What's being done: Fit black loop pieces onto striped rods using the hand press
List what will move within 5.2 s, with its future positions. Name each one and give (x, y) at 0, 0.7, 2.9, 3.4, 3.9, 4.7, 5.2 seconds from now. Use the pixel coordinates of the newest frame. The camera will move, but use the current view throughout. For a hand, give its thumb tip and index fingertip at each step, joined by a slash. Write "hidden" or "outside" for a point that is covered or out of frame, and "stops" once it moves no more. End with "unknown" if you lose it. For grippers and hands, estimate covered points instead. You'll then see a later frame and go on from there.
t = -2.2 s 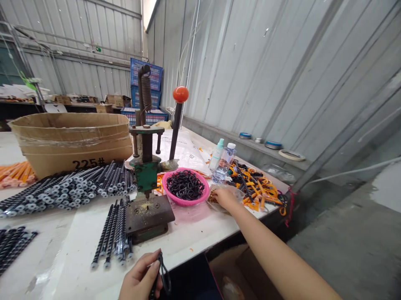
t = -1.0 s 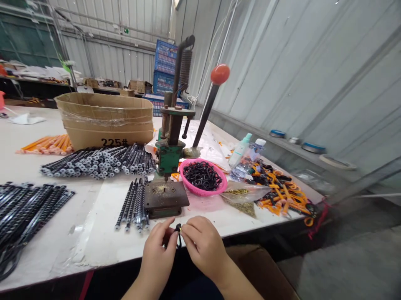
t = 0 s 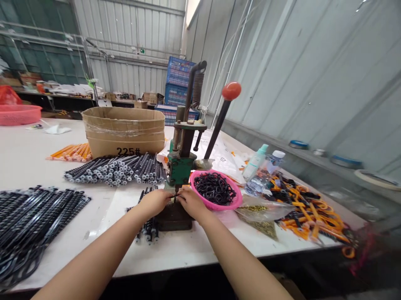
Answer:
black striped rod: (149, 203) (147, 203) outside hidden hidden hidden hidden
black striped rod: hidden hidden hidden hidden hidden (140, 250) (187, 233)
black loop piece: hidden hidden hidden hidden hidden (217, 188) (198, 235)
left hand: (169, 198)/(175, 198) (164, 204)/(173, 199) outside outside (143, 199)/(140, 197) (158, 207)/(157, 213) (193, 234)/(188, 224)
right hand: (178, 197)/(175, 196) (202, 160)/(206, 145) unknown

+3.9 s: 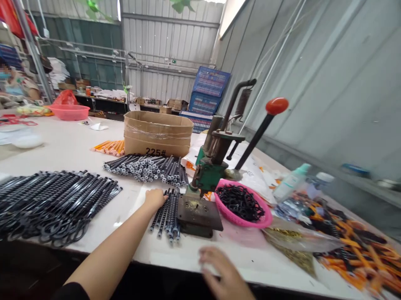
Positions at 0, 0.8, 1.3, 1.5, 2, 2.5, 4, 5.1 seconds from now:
press lever with orange knob: (258, 135) (258, 135) (258, 135) (258, 135) (258, 135) (258, 135) (258, 135) (254, 217)
black striped rod: hidden (171, 237) (214, 235) (204, 234) (207, 245) (212, 245) (172, 202) (170, 198)
black loop piece: hidden (244, 200) (228, 238) (219, 246) (211, 255) (216, 254) (199, 200) (206, 204)
left hand: (167, 196)/(164, 194) (188, 203)/(187, 210) (221, 237)/(214, 227) (214, 235)/(210, 225) (215, 242)/(211, 233) (217, 244)/(215, 233) (193, 200)/(196, 202) (189, 203)/(198, 201)

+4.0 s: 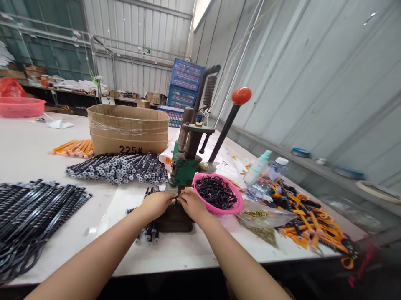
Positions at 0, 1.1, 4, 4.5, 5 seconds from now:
press lever with orange knob: (228, 124) (224, 211) (230, 121) stops
left hand: (170, 199)/(174, 200) (167, 203)/(176, 199) (155, 195)/(153, 195) (156, 189)/(155, 186) (157, 187)/(155, 185)
right hand: (178, 198)/(176, 198) (227, 282)/(231, 295) unknown

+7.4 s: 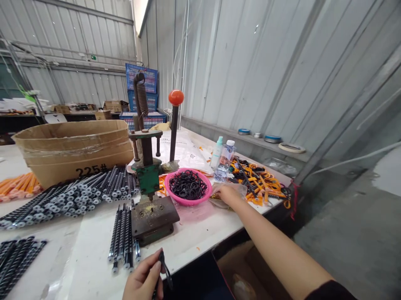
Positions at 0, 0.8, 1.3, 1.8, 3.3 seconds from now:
press lever with orange knob: (174, 123) (174, 123) (174, 123) (174, 123) (210, 167)
black striped rod: (152, 282) (160, 277) (165, 283) (135, 289) (121, 220)
black loop piece: (164, 269) (170, 262) (175, 261) (178, 259) (160, 208)

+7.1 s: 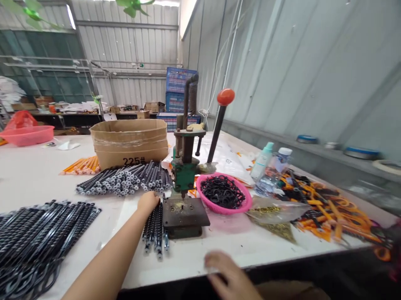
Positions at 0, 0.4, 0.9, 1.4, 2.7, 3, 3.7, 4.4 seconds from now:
black striped rod: hidden (144, 224) (136, 217) (165, 259) (178, 273) (180, 277) (187, 264) (165, 214)
black loop piece: hidden hidden hidden (216, 201) (190, 271) (192, 274) (201, 261) (191, 205)
left hand: (158, 199)/(156, 196) (157, 193)/(155, 191) (141, 187)/(142, 187) (171, 221)/(172, 222) (185, 253)/(184, 247) (189, 254)/(187, 248) (195, 255)/(198, 248) (179, 210)/(184, 210)

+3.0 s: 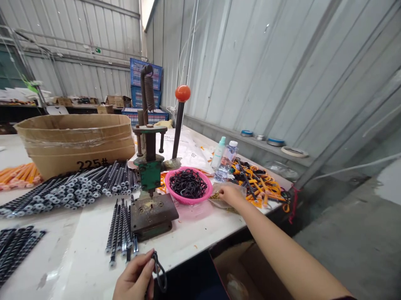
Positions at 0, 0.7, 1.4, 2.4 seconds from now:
press lever with orange knob: (179, 119) (179, 119) (179, 119) (187, 126)
black striped rod: (148, 285) (157, 268) (133, 221) (120, 219)
black loop piece: (161, 277) (171, 260) (160, 205) (159, 204)
left hand: (157, 258)/(156, 251) (164, 256)/(168, 247) (148, 212)/(154, 211) (140, 214)/(150, 204)
right hand: (220, 194)/(222, 198) (169, 255)/(171, 258) (157, 207)/(153, 207) (213, 82)/(194, 103)

